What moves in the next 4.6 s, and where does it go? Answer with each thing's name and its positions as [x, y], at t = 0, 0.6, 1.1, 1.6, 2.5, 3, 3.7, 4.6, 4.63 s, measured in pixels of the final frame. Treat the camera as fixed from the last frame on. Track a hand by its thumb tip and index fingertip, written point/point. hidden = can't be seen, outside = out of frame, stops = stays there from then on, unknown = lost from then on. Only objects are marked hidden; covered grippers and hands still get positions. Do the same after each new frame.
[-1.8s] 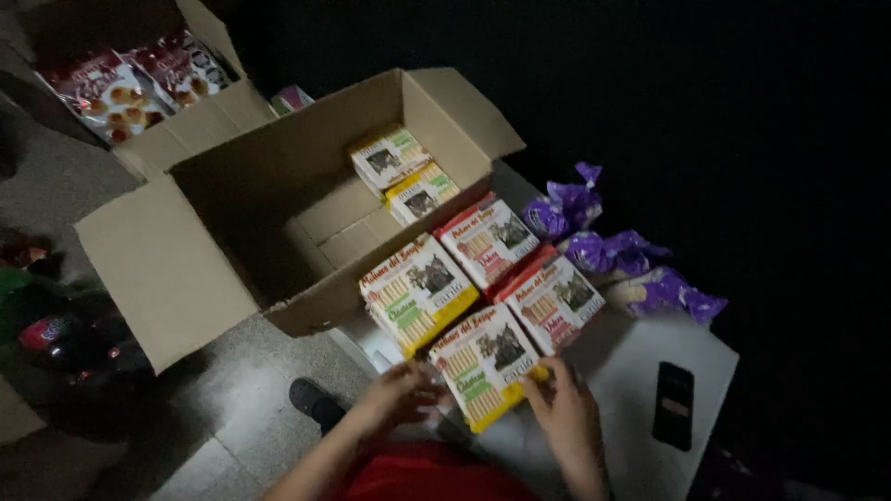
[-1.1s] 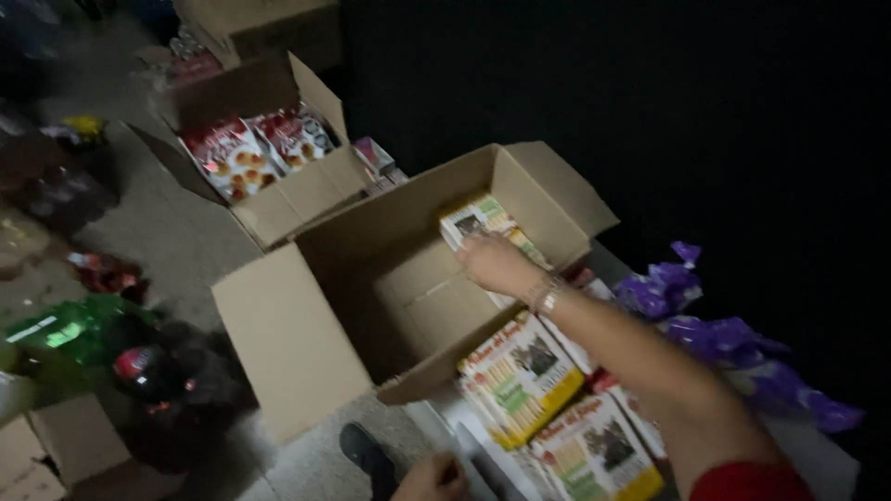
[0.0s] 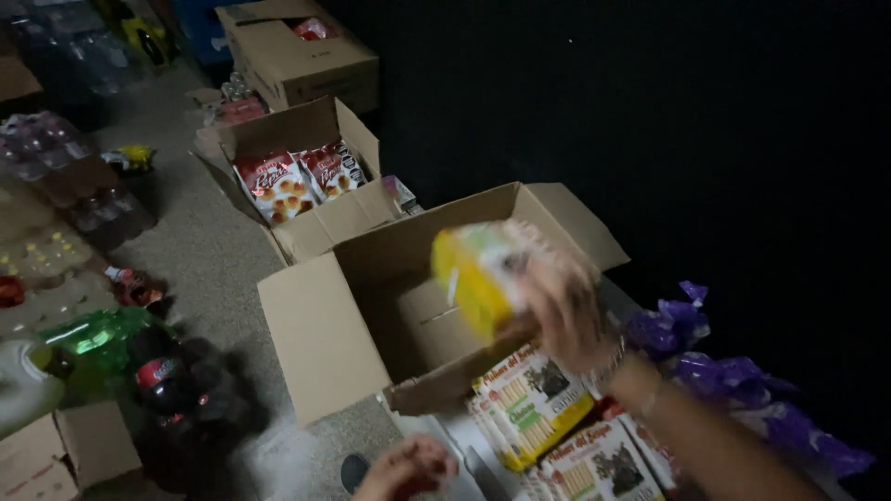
yellow cracker pack: [494, 271] [528, 477] [555, 387] outside [677, 479] [610, 473] [662, 488] [563, 386] [558, 389]
yellow cracker pack: [535, 404] [535, 404] [535, 404] [535, 404] [535, 404] [541, 385] [557, 397] hidden hidden
left hand: [430, 456]/[441, 454] [508, 500]/[491, 453] [547, 424]/[494, 391] outside/[567, 483] [504, 425]/[483, 399] [531, 428]/[494, 382] [549, 437]/[515, 385] [519, 415]/[496, 412] [518, 417]/[498, 412]
right hand: [507, 319]/[522, 283] [565, 491]/[553, 445] [580, 376]/[590, 359] outside/[641, 452] [732, 456]/[702, 439] [653, 438]/[636, 409] [721, 466]/[710, 443] [586, 356]/[586, 348] [589, 358]/[584, 354]

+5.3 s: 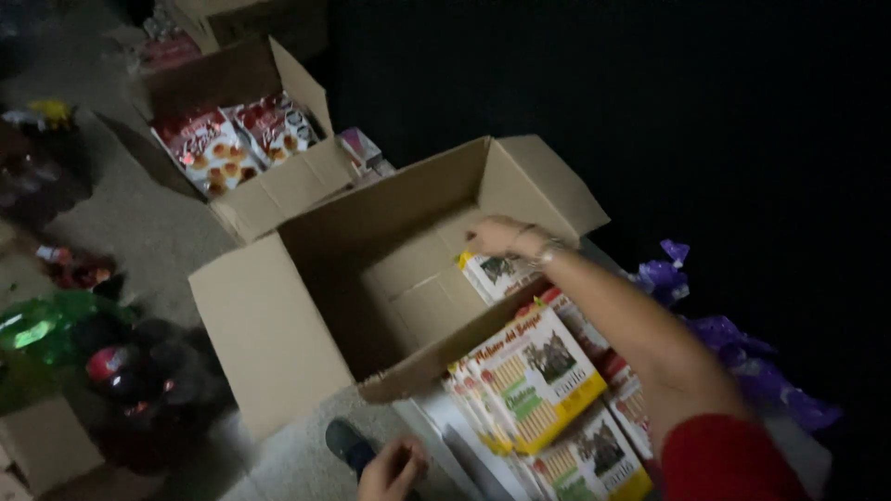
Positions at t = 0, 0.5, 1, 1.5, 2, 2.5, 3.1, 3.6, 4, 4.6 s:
yellow cracker pack: [498, 271] [501, 270] [496, 266] [644, 350] outside outside stops
large open cardboard box: [411, 269] [411, 269] [411, 269] [411, 269] [411, 269] [411, 269] [432, 271] [433, 291] stops
left hand: [417, 453]/[422, 459] [401, 452]/[403, 451] [430, 458]/[429, 460] outside/[521, 418] [567, 500]/[547, 466] [462, 459]/[464, 437] [418, 374]/[413, 386] [428, 419]/[422, 388] outside/[439, 482] outside/[433, 499]
right hand: [465, 246]/[465, 243] [466, 253]/[478, 254] [519, 275]/[504, 243] [695, 378]/[673, 354] [660, 498]/[667, 462] [676, 475]/[685, 451] [674, 461]/[671, 441] [691, 422]/[699, 400] [650, 403]/[653, 384] [607, 326]/[618, 293]

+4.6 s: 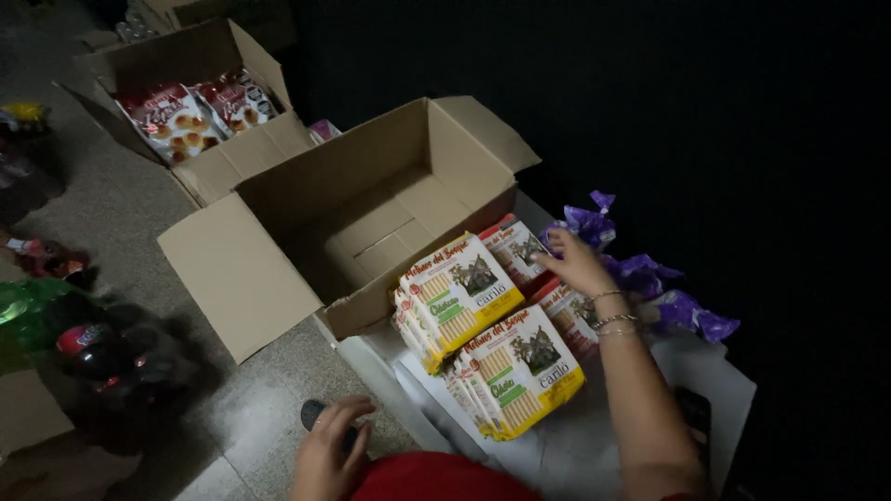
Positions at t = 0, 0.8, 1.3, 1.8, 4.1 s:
red cracker pack: [517, 250] [518, 250] [551, 208] [498, 314] [380, 405]
left hand: [367, 425]/[375, 412] [369, 417]/[379, 408] [376, 370]/[383, 357] [380, 368]/[382, 319] [311, 398]/[322, 403]
right hand: [532, 257]/[545, 232] [523, 240]/[522, 249] [578, 200]/[581, 189] [543, 325]/[561, 285] unknown

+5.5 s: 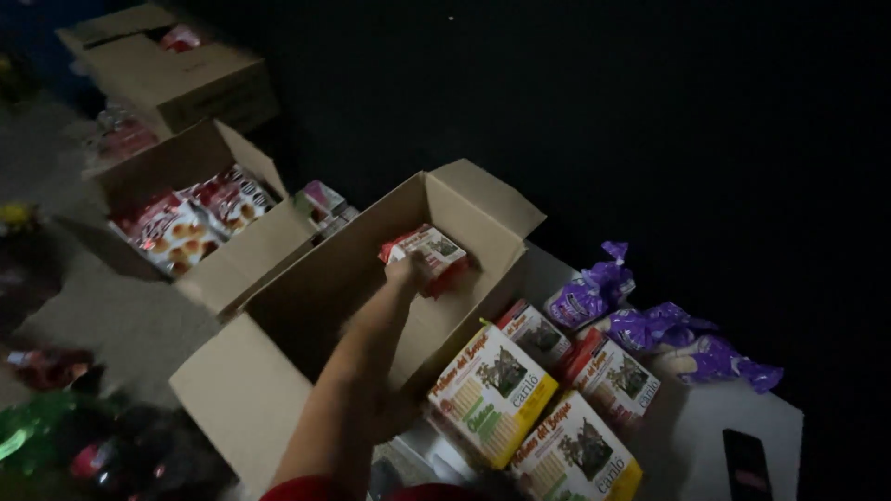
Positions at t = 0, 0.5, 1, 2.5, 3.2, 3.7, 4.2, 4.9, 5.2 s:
red cracker pack: [426, 257] [424, 255] [423, 251] [436, 279] stops
red cracker pack: [613, 379] [613, 379] [613, 379] [497, 488] outside outside outside outside outside
left hand: [409, 255]/[416, 255] [401, 247]/[390, 261] [423, 240]/[403, 255] outside outside outside outside outside outside

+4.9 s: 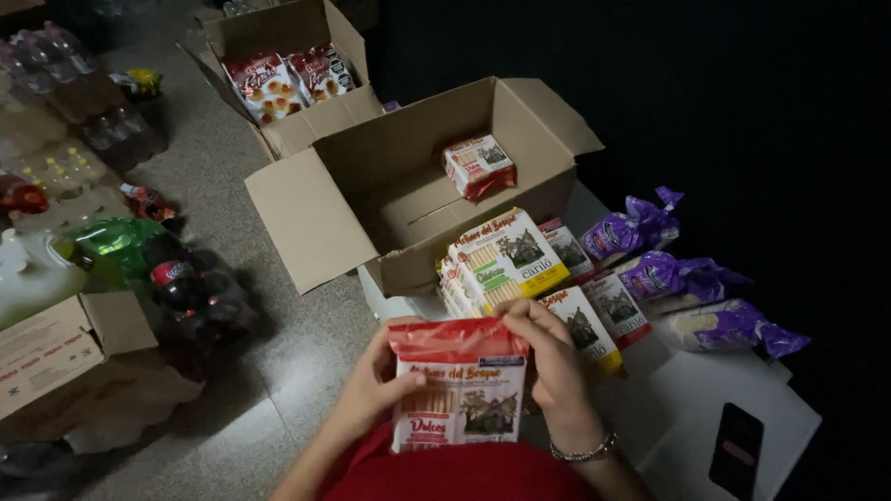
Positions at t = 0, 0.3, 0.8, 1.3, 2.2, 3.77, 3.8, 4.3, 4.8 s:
red cracker pack: [458, 387] [428, 346] [447, 324] [423, 337] [429, 356] [436, 259] [428, 243] [477, 120] [525, 196]
left hand: [425, 374]/[423, 339] [387, 331]/[382, 323] [402, 375]/[399, 316] [407, 364]/[401, 334] [381, 338]/[389, 338] [412, 297]/[403, 271] [401, 277]/[395, 251] [462, 124]/[462, 100] [512, 189]/[518, 175]
right hand: [509, 321]/[508, 328] [469, 349]/[474, 299] [507, 315]/[557, 240] [452, 369]/[469, 302] [467, 393]/[466, 330] [537, 303]/[538, 294] [549, 303]/[547, 293] [673, 413]/[672, 401] outside

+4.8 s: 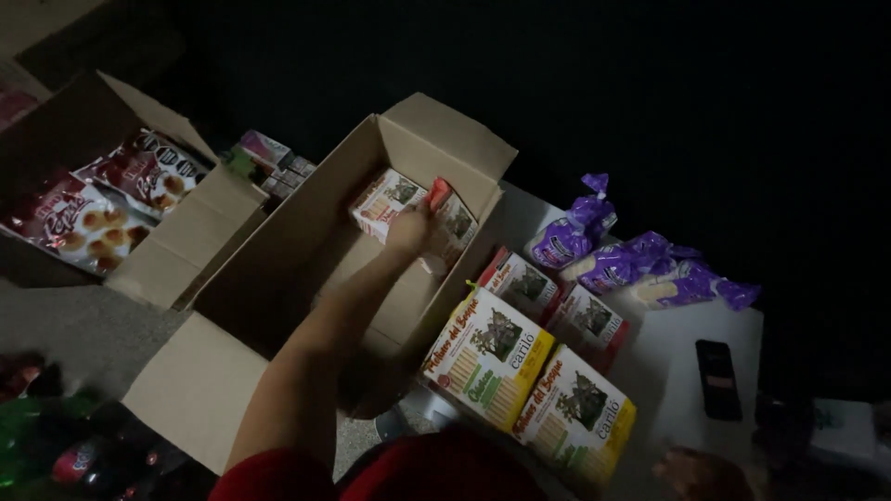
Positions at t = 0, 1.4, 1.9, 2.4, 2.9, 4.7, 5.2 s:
yellow cracker pack: [490, 355] [468, 357] [466, 400] outside outside [327, 247] [330, 246]
red cracker pack: [448, 225] [430, 230] stops
left hand: [429, 218]/[429, 198] [431, 418]/[439, 393] [440, 457]/[409, 419] outside outside [315, 258]/[309, 248] [392, 220]/[380, 220]
right hand: [664, 491]/[651, 470] [494, 340]/[507, 305] [536, 419]/[538, 335] outside outside [648, 383]/[640, 343] [640, 373]/[641, 339]

